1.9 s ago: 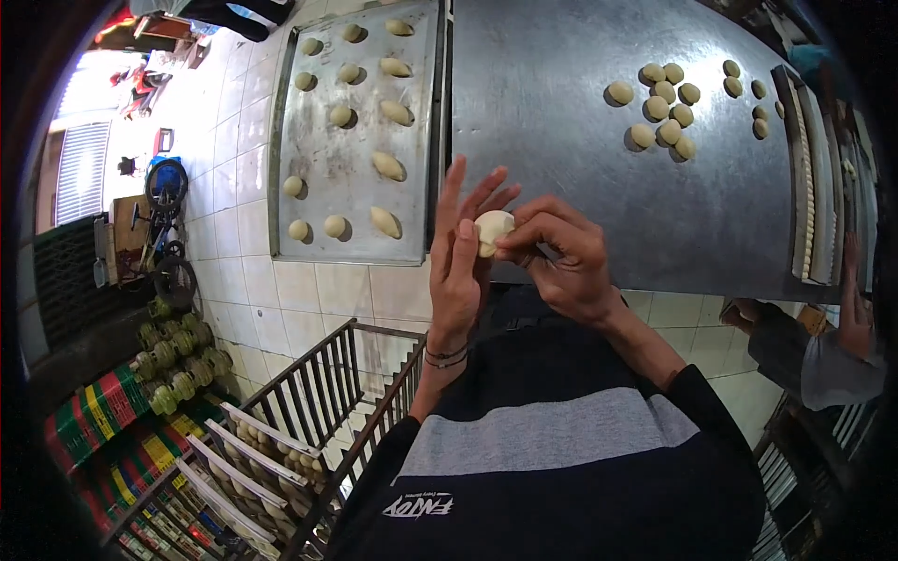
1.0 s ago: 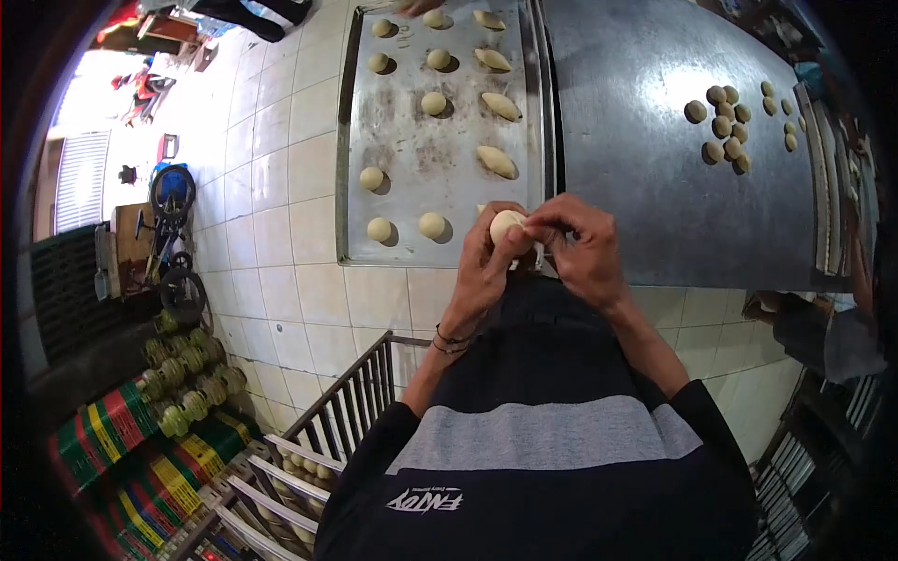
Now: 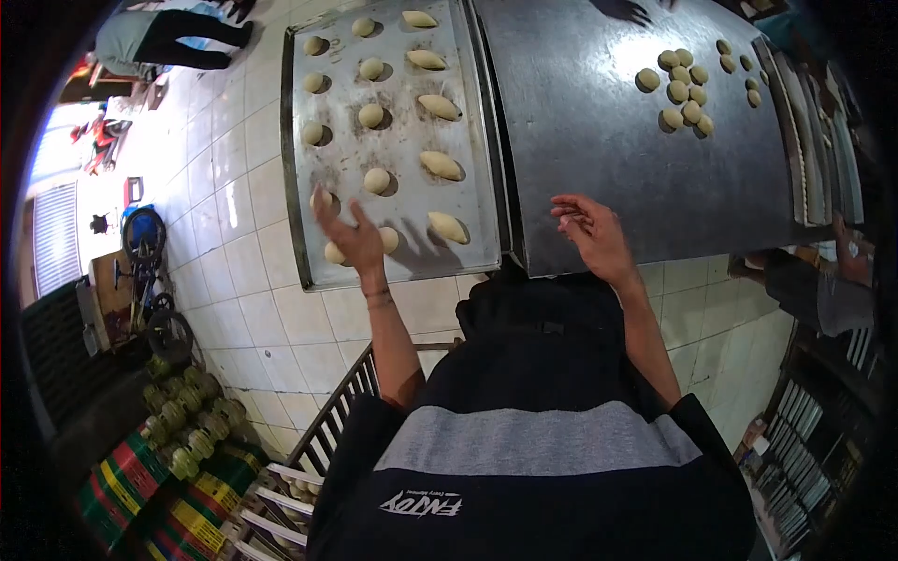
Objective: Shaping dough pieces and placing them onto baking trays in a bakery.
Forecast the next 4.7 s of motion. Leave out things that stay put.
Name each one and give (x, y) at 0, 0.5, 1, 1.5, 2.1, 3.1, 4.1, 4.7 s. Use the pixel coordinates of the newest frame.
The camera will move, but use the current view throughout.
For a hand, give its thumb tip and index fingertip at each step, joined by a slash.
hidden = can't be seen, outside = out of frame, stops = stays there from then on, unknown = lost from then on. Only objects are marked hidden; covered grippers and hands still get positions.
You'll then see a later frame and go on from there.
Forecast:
metal baking tray: (390, 140) (381, 141) (395, 154) (405, 176) (248, 269) (256, 525) hidden hidden
round dough ball: (671, 119) (671, 119) (671, 119) (671, 119) hidden hidden (655, 98) hidden
round dough ball: (703, 125) (703, 125) (703, 125) (703, 125) (703, 125) (703, 125) (703, 125) (690, 111)
left hand: (360, 208)/(334, 194) (433, 267)/(444, 280) (435, 313)/(421, 308) (426, 354)/(418, 335) (310, 461)/(298, 473) (389, 552)/outside (564, 184)/(570, 160) (617, 190)/(614, 181)
right hand: (564, 217)/(553, 201) (594, 213)/(584, 204) (519, 85)/(503, 100) (494, 75)/(484, 74) (352, 34)/(329, 40) (497, 522)/(459, 540) (656, 93)/(666, 88) (675, 118)/(678, 116)

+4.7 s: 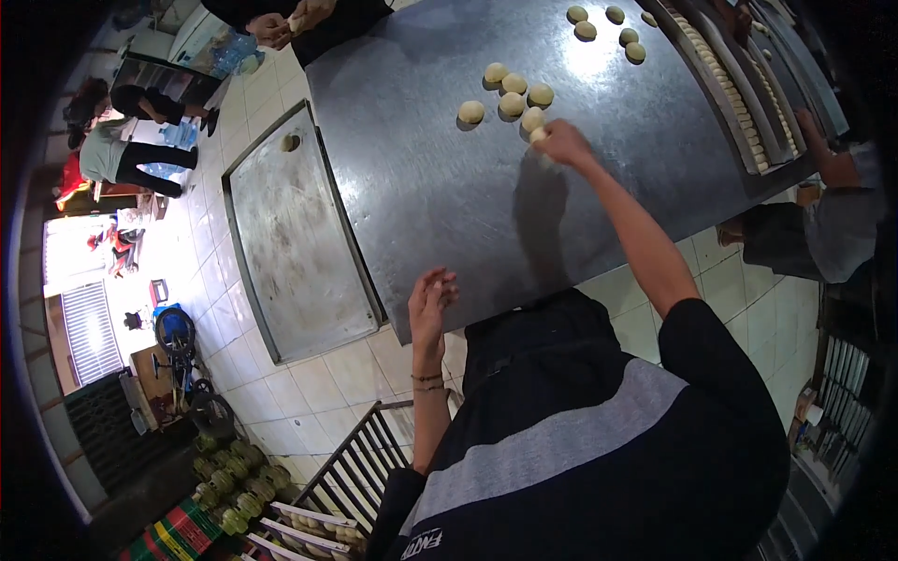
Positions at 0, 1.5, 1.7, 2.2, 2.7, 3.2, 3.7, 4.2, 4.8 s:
round dough ball: hidden (435, 267) (431, 270) (423, 301) (448, 335) (402, 366) (329, 370) (307, 366) (349, 312)
round dough ball: (539, 136) (554, 237) (532, 232) (492, 253) (449, 276) stops
left hand: (438, 281)/(444, 268) (444, 268)/(432, 249) (443, 273)/(424, 255) (417, 305)/(421, 277) (431, 323)/(437, 290) (351, 368)/(350, 314) (314, 361)/(333, 341) (298, 357)/(314, 353) (357, 320)/(336, 302)
right hand: (533, 150)/(544, 142) (552, 248)/(542, 226) (529, 244)/(521, 215) (446, 314)/(427, 293) (452, 346)/(462, 336) (416, 369)/(409, 362) (336, 373)/(324, 362) (314, 363)/(304, 357) (457, 271)/(450, 253)

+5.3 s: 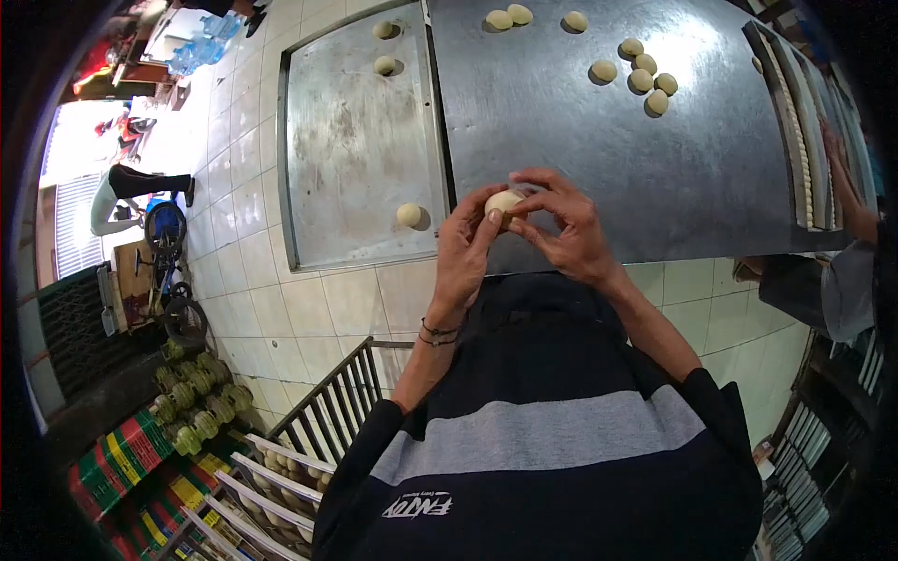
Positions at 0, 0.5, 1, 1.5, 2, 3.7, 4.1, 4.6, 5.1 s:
round dough ball: (504, 209) (491, 220) (409, 260) (354, 257) (343, 258) (310, 235) stops
round dough ball: (640, 80) (640, 80) (640, 80) (640, 80) (640, 80) (603, 106) (552, 246) (561, 224) (549, 214)
round dough ball: (657, 102) (657, 102) (657, 102) (657, 102) (657, 102) hidden (649, 227) (642, 215) (653, 207)
left hand: (495, 210)/(505, 188) (488, 224)/(482, 176) (338, 287)/(351, 207) (330, 265)/(351, 233) (325, 260)/(337, 245) (533, 222)/(519, 202) (556, 251)/(544, 232) (558, 215)/(553, 196) (554, 220)/(549, 198)
right hand: (513, 226)/(515, 202) (508, 236)/(505, 220) (428, 274)/(407, 265) (347, 271)/(334, 252) (334, 261)/(322, 252) (600, 115)/(598, 100) (638, 235)/(636, 211) (634, 198)/(639, 193) (647, 210)/(647, 193)

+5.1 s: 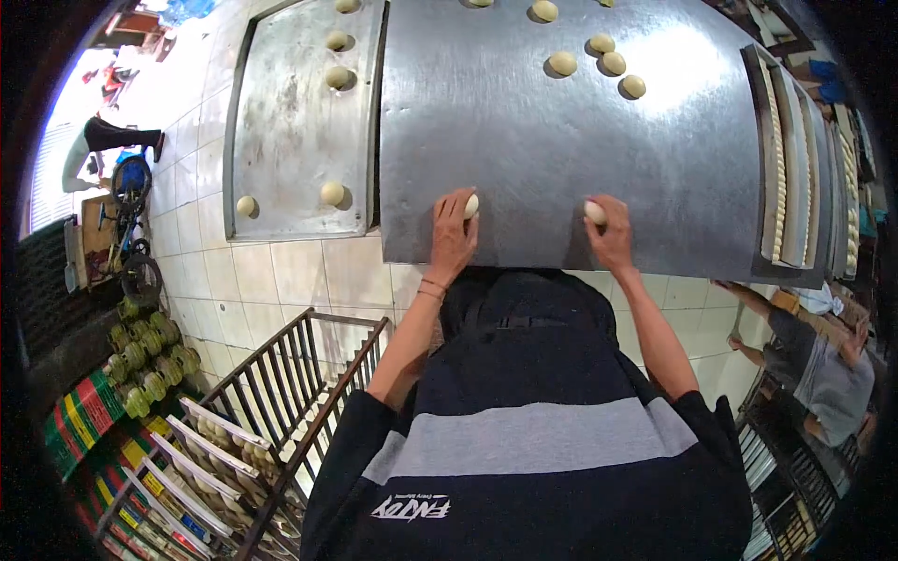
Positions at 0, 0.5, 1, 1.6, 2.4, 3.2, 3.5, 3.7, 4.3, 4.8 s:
round dough ball: (470, 206) (393, 209) (285, 242) (213, 249) (244, 252) (284, 200) stops
round dough ball: (595, 212) hidden hidden (397, 211) (397, 211) (446, 202) (388, 205) (328, 204) (357, 221) (297, 232)
left hand: (479, 213)/(475, 189) (406, 203)/(425, 183) (319, 236)/(320, 195) (210, 229)/(234, 190) (250, 224)/(273, 228) (303, 213)/(280, 190) (315, 201)/(313, 180) (355, 202)/(377, 185) (373, 216)/(398, 182) (290, 213)/(325, 172)
right hand: (587, 213)/(590, 196) (425, 224)/(417, 196) (326, 244)/(330, 233) (249, 259)/(244, 245) (259, 249)/(254, 237) (460, 204)/(465, 184) (410, 211)/(421, 193) (358, 225)/(363, 200) (392, 241)/(392, 228) (335, 247)/(329, 231)

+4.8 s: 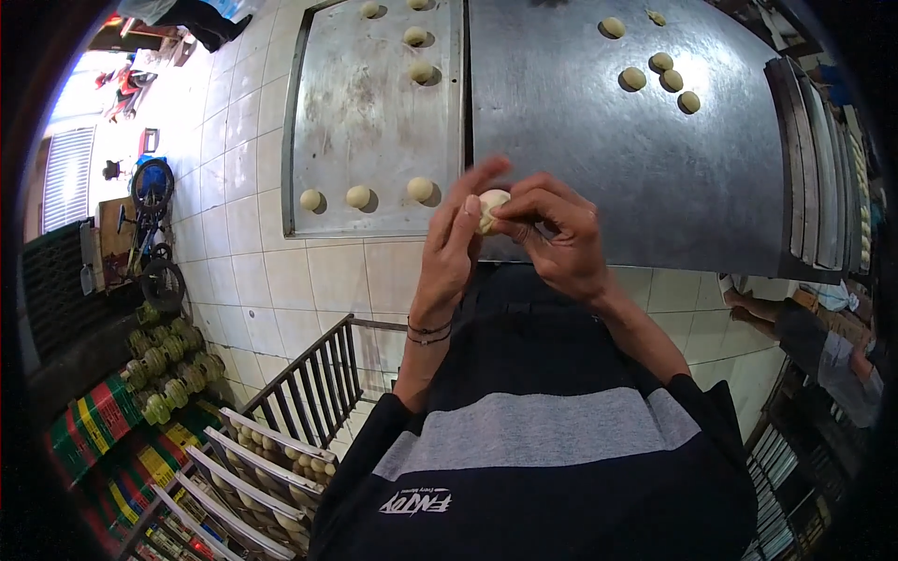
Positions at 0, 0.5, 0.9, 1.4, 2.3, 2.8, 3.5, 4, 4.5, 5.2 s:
round dough ball: (491, 210) (381, 202) (405, 214) (407, 120) (419, 127) stops
round dough ball: (689, 101) (689, 101) (689, 101) (689, 101) hidden hidden hidden hidden (583, 183) (554, 186)
round dough ball: (671, 80) (671, 80) (671, 80) (671, 80) (669, 81) (666, 132) (653, 220) (665, 212) (660, 201) (599, 185)
left hand: (445, 193)/(476, 157) (387, 198)/(420, 189) (401, 185)/(428, 201) (428, 132)/(404, 97) (532, 234)/(521, 206) (577, 209)/(567, 188) (586, 221)/(586, 200) (567, 194)/(573, 184) (582, 198)/(579, 175) (544, 199)/(546, 158)
right hand: (495, 233)/(495, 215) (409, 215)/(404, 199) (416, 214)/(415, 204) (480, 187)/(481, 165) (667, 77)/(682, 75) (579, 220)/(578, 194) (646, 208)/(649, 201) (658, 197)/(659, 193) (653, 201)/(658, 184) (550, 199)/(546, 173)

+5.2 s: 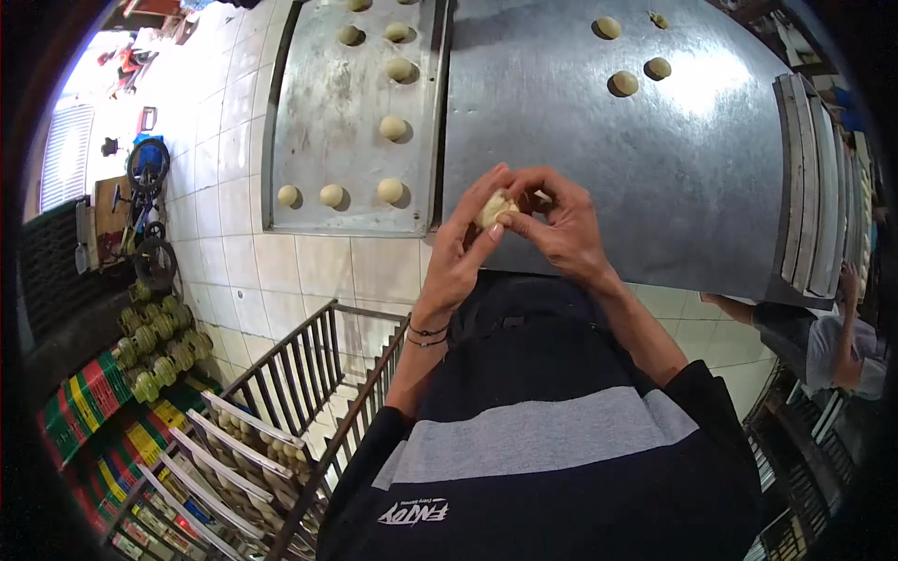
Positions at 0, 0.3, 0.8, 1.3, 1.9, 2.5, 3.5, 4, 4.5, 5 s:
round dough ball: (497, 212) (389, 222) (271, 219) (274, 208) (259, 153) (298, 145) (290, 150) stops
round dough ball: (574, 195) (531, 188) (531, 188) (531, 188) (531, 188) (550, 203) (562, 188) (544, 269) (458, 258) (370, 220)
left hand: (497, 218)/(503, 174) (420, 213)/(436, 175) (280, 192)/(315, 144) (305, 194)/(336, 192) (271, 152)/(263, 141) (303, 144)/(295, 134) (552, 205)/(557, 167) (530, 269)/(540, 221) (410, 247)/(418, 179) (369, 214)/(385, 187)
right hand: (506, 217)/(502, 189) (431, 231)/(427, 211) (333, 224)/(330, 212) (315, 212)/(309, 199) (449, 159)/(451, 126) (542, 202)/(554, 190) (566, 196)/(574, 171) (548, 274)/(554, 255) (474, 275)/(475, 260) (381, 223)/(379, 206)

